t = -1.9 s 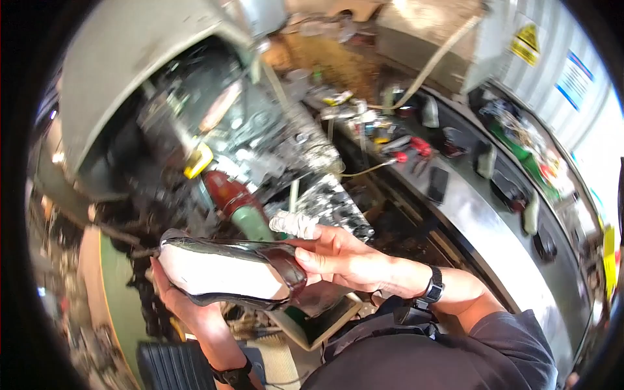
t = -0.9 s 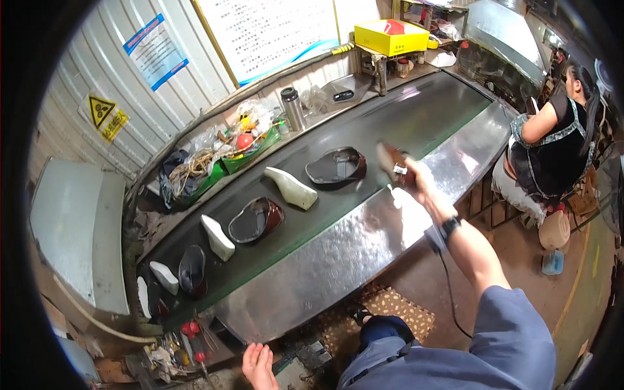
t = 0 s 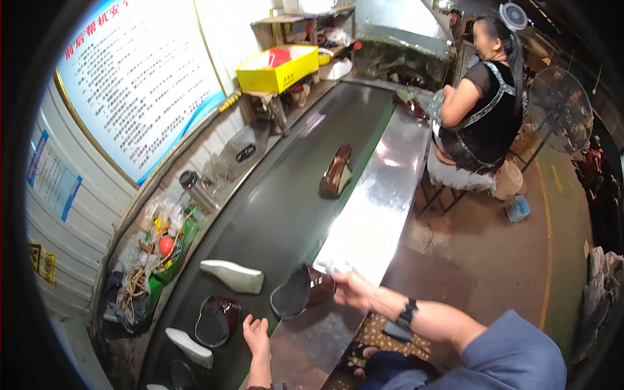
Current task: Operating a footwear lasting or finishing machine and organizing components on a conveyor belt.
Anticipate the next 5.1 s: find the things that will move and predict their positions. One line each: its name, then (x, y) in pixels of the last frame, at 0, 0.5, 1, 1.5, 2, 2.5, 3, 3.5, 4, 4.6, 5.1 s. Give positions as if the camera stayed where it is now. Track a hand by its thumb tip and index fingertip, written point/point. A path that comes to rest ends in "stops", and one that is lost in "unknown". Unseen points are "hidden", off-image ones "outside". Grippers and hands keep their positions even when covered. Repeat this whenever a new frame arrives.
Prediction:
glossy burgundy shoe upper: (302, 292) (343, 323) (330, 304) (316, 362) (312, 350) (314, 364) outside hidden hidden hidden hidden
pale green shoe last: (234, 275) (231, 268) (301, 357) (285, 348) (328, 361) (329, 368) outside hidden hidden hidden hidden
left hand: (266, 320)/(253, 314) (255, 279)/(229, 283) (340, 374)/(345, 367) (285, 350)/(295, 348) (272, 330)/(272, 331) (282, 344)/(273, 347) outside unknown
right hand: (332, 275)/(328, 278) (380, 331)/(373, 320) (374, 299)/(363, 301) (377, 382)/(365, 380) (343, 378)/(337, 352) (346, 379)/(329, 358) outside unknown

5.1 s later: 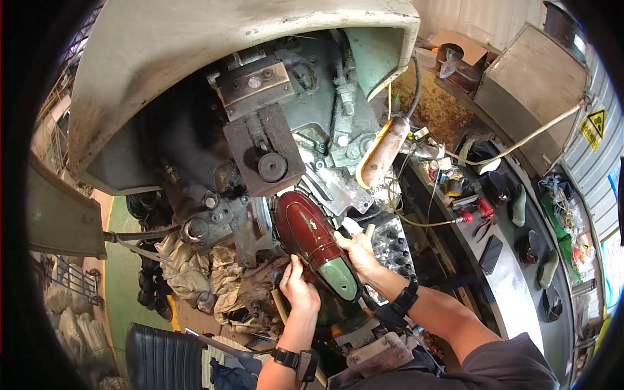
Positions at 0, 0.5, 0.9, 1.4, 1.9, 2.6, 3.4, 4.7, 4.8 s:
burgundy shoe on a green last: hidden hidden hidden hidden hidden outside (580, 329) (567, 361) (567, 361)
glossy burgundy shoe upper: (310, 237) (311, 238) (312, 238) (311, 236) (306, 238) (334, 260) hidden hidden hidden
glossy burgundy shoe upper: (553, 304) (553, 304) (553, 304) (553, 304) (553, 304) (553, 304) (553, 304) (542, 311) (554, 314)
left hand: (293, 257)/(301, 252) (292, 257)/(303, 253) (292, 258)/(303, 252) (317, 278)/(317, 279) (327, 345)/(321, 331) (289, 301)/(317, 298) (554, 309)/(552, 314) (493, 298)/(488, 297) (493, 296)/(487, 296)
right hand: (336, 230)/(334, 227) (336, 234)/(334, 227) (337, 236)/(334, 229) (341, 236)/(331, 241) (340, 252)/(334, 258) outside/(424, 379) (565, 344)/(576, 309) (563, 323)/(559, 325) (571, 309)/(571, 310)

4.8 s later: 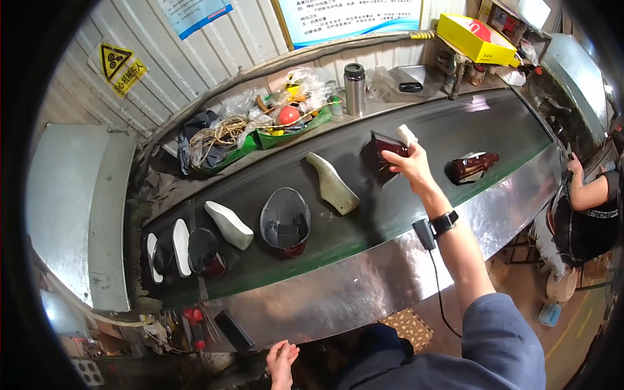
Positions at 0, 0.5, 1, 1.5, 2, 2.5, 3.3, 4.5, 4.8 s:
glossy burgundy shoe upper: (386, 158) (376, 163) (375, 279) (353, 328) (267, 389) (264, 370) (332, 318) (318, 353) outside
pale green shoe last: (332, 184) (343, 185) (348, 305) (324, 322) (269, 363) (285, 326) (299, 291) (342, 367) outside
left hand: (286, 344)/(287, 342) (292, 345)/(291, 342) (345, 300)/(355, 295) (327, 315)/(329, 300) (225, 372)/(245, 367) (238, 354)/(257, 353) (306, 292)/(310, 294) (296, 316)/(291, 322) (232, 387)/(233, 388)
right hand: (384, 154)/(388, 148) (355, 217)/(356, 194) (363, 330)/(373, 306) (380, 329)/(386, 310) outside/(292, 376) (297, 388)/(302, 349) (371, 352)/(362, 345) (340, 337)/(349, 321) (279, 385)/(269, 369)

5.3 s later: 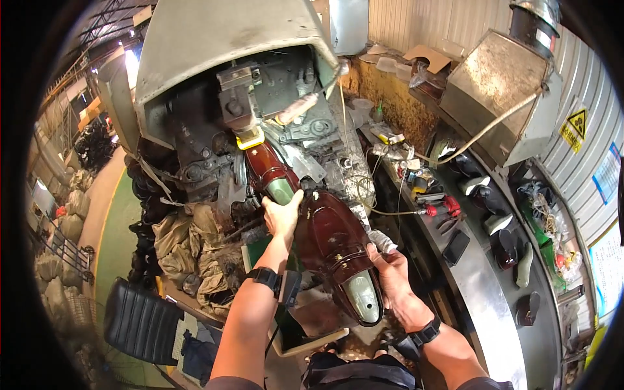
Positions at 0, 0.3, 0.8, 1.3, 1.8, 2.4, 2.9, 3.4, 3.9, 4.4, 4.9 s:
glossy burgundy shoe upper: (269, 171) (263, 180) hidden hidden hidden hidden hidden (220, 270) (412, 280) (492, 303) (503, 315)
pale green shoe last: (280, 191) (261, 229) hidden hidden hidden hidden hidden (244, 254) (419, 247) (500, 283) (510, 299)
glossy burgundy shoe upper: (333, 244) (282, 212) (259, 185) (265, 177) (268, 184) (274, 188) (274, 190) (274, 190) (274, 190) hidden hidden
pale green shoe last: (359, 291) (305, 254) (271, 213) (273, 202) (278, 215) (283, 222) (283, 221) (283, 221) (283, 221) (283, 221) hidden
left hand: (301, 193)/(269, 198) (277, 240)/(263, 227) (258, 213)/(266, 215) (262, 210)/(275, 205) (266, 220)/(274, 215) (269, 226)/(280, 230) (284, 319)/(286, 312) (141, 253)/(156, 227) (357, 234)/(380, 234) (489, 280)/(494, 283) (495, 272)/(500, 273)
right hand: (369, 247)/(368, 237) (331, 220)/(330, 222) (297, 202)/(297, 200) (301, 197)/(297, 197) (301, 204)/(298, 201) (306, 208)/(302, 212) (340, 203)/(336, 207) (304, 266)/(283, 269) (466, 322)/(475, 256) (527, 328)/(536, 298) (540, 329)/(545, 303)

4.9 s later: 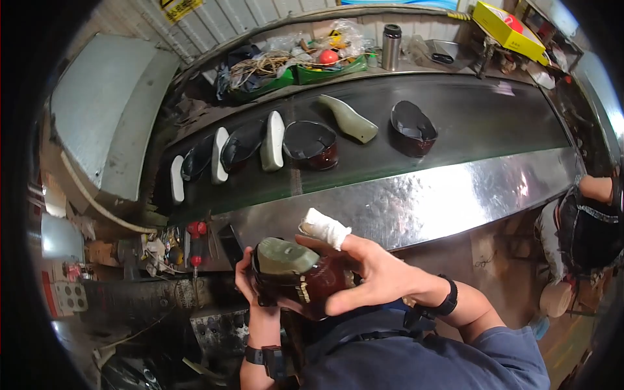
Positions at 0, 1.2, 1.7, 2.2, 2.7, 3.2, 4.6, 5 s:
glossy burgundy shoe upper: (302, 283) (504, 145) (506, 115) stops
pale green shoe last: (287, 257) (501, 135) (504, 105) stops
glossy burgundy shoe upper: (413, 128) (413, 128) (407, 114) (397, 100) (436, 180) (398, 208) (329, 193) (333, 230)
pale green shoe last: (349, 118) (349, 118) (349, 118) (359, 112) (380, 179) (327, 219) (335, 221) (334, 229)
left hand: (247, 259)/(253, 247) (296, 231)/(295, 228) (256, 258)/(258, 255) (266, 262)/(263, 257) (362, 211)/(365, 210) (338, 220)/(317, 207) (280, 184)/(322, 183) (317, 203)/(322, 199)
right hand: (325, 309)/(304, 230) (514, 148)/(503, 150) (429, 114)/(437, 123) (374, 139)/(374, 124) (385, 221)/(399, 199) (406, 230)/(415, 216) (340, 216)/(342, 206) (359, 287)/(358, 275)

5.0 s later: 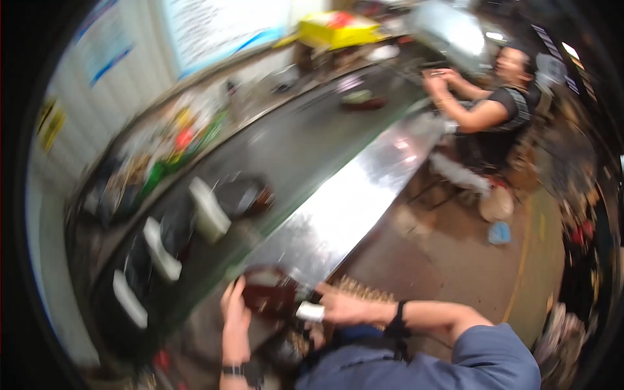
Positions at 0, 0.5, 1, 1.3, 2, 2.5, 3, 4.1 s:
glossy burgundy shoe upper: (270, 292) (254, 281) (256, 294) (261, 295) outside outside hidden hidden
pale green shoe last: (271, 291) (276, 294) (277, 307) (286, 307) outside outside outside outside
left hand: (242, 278)/(244, 272) (219, 270)/(224, 275) (228, 284)/(230, 285) (240, 285)/(229, 289) outside unknown
right hand: (325, 321)/(317, 313) (296, 311)/(287, 281) (297, 317)/(285, 292) (304, 314)/(288, 287) outside outside unknown

